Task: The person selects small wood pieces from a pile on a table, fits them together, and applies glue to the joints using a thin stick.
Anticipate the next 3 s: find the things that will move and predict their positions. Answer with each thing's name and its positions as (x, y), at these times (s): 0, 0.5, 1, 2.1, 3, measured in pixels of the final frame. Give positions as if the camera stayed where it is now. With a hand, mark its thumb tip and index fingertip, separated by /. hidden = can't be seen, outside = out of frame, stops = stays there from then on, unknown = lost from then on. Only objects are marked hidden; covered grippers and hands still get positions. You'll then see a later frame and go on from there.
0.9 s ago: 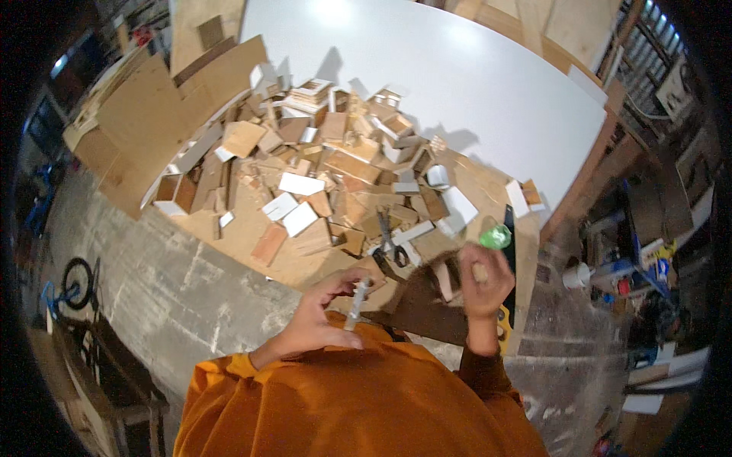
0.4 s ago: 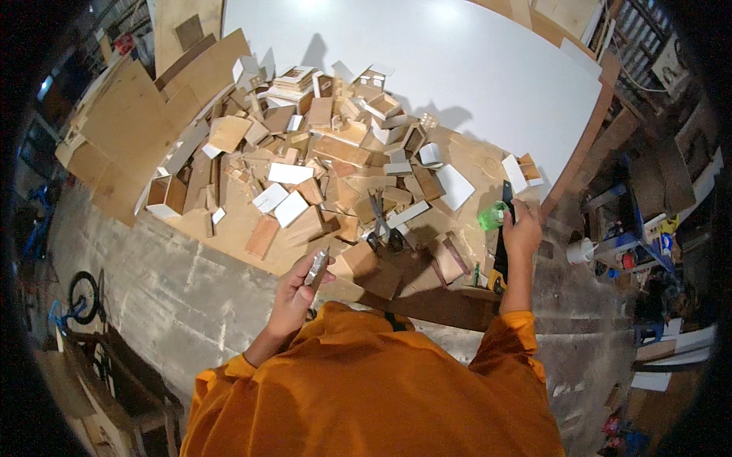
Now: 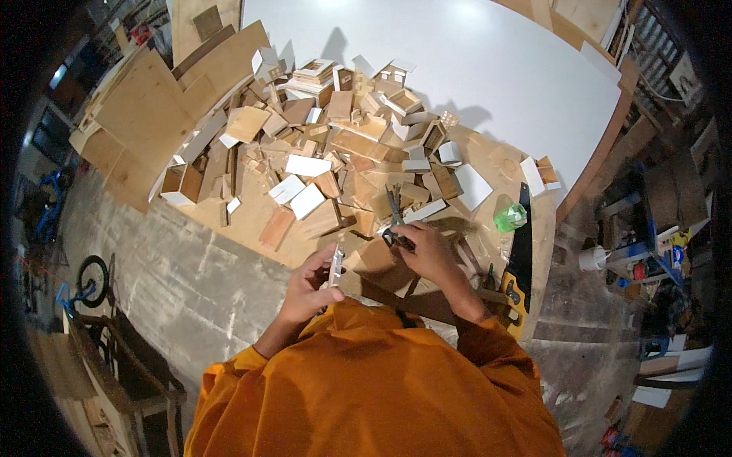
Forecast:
small pale wood piece with white face: (335, 267) (352, 264) (361, 250) (367, 244) (364, 254)
small flat brown plywood rectangle: (376, 255) (376, 255) (391, 231) (373, 233) (368, 245)
left hand: (341, 294)/(335, 248) (366, 291)/(343, 243) (377, 276)/(352, 228) (371, 264)/(356, 223) (380, 274)/(360, 235)
right hand: (399, 248)/(399, 227) (392, 254)/(389, 228) (401, 234)/(409, 227) (391, 239)/(395, 224) (381, 252)/(389, 246)

